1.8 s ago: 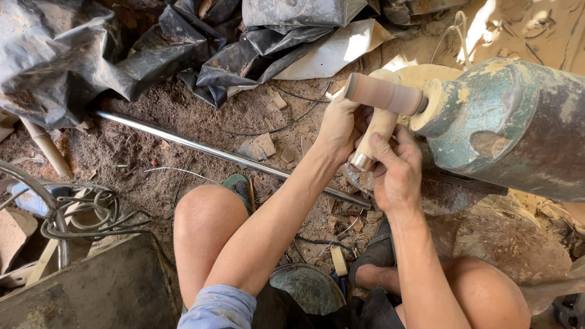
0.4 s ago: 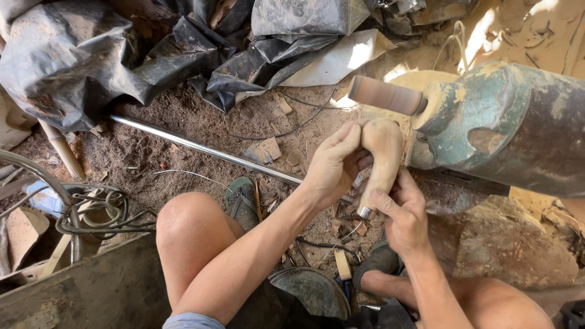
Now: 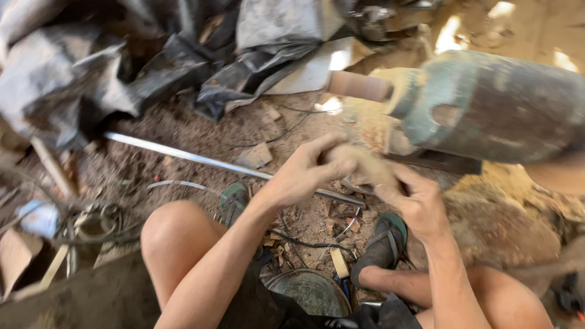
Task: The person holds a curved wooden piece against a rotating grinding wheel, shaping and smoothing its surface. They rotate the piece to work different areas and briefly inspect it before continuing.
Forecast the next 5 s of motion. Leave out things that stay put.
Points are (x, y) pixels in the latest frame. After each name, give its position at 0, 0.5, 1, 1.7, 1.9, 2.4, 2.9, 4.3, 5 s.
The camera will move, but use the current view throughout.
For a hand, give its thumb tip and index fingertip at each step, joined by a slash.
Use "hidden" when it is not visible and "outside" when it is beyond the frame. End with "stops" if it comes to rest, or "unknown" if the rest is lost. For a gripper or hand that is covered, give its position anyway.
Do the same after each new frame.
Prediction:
curved wooden handle with metal ferrule: (364, 165) (360, 160) (376, 165) (352, 135) (356, 114) (361, 104) (353, 147) (375, 230) (446, 328)
left hand: (350, 167)/(354, 151) (334, 163)/(350, 158) (355, 176)/(366, 163) (344, 143)/(348, 127) (345, 121)/(351, 109) (350, 108)/(357, 100) (342, 152)/(347, 139) (378, 214)/(380, 219) (453, 307)/(461, 308)
right hand: (379, 188)/(379, 164) (413, 163)/(442, 148) (410, 158)/(438, 143) (363, 164)/(359, 155) (363, 136)/(361, 133) (365, 121)/(365, 118) (362, 177)/(359, 165) (389, 194)/(396, 172) outside

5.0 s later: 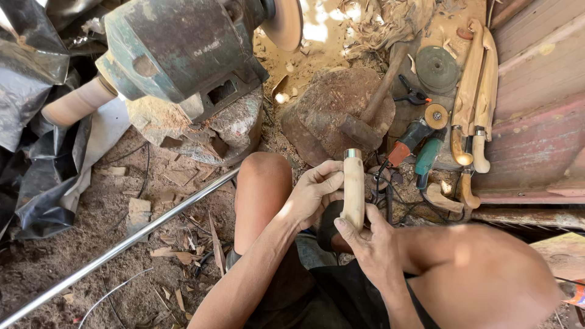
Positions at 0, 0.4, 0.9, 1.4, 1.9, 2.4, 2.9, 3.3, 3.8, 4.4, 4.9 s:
curved wooden handle with metal ferrule: (354, 190) (359, 189) (370, 184) (385, 175) (390, 173) (423, 155) (409, 127) (408, 131) (421, 129) (425, 166) (418, 167)
left hand: (340, 174)/(350, 167) (351, 177)/(352, 154) (366, 170)/(367, 159) (379, 162)/(380, 159) (380, 161)/(381, 159) (379, 168)/(378, 171) (367, 137)/(373, 121) (360, 130)/(373, 121) (385, 129)/(390, 133) (402, 159)/(410, 156) (397, 158)/(407, 155)
right hand: (340, 222)/(348, 211) (360, 216)/(352, 199) (383, 203)/(355, 198) (397, 198)/(374, 192) (406, 193)/(383, 189) (416, 144)/(428, 143) (406, 115)/(412, 115) (401, 123)/(413, 122) (407, 131)/(429, 126) (409, 172)/(438, 172) (400, 175)/(434, 171)

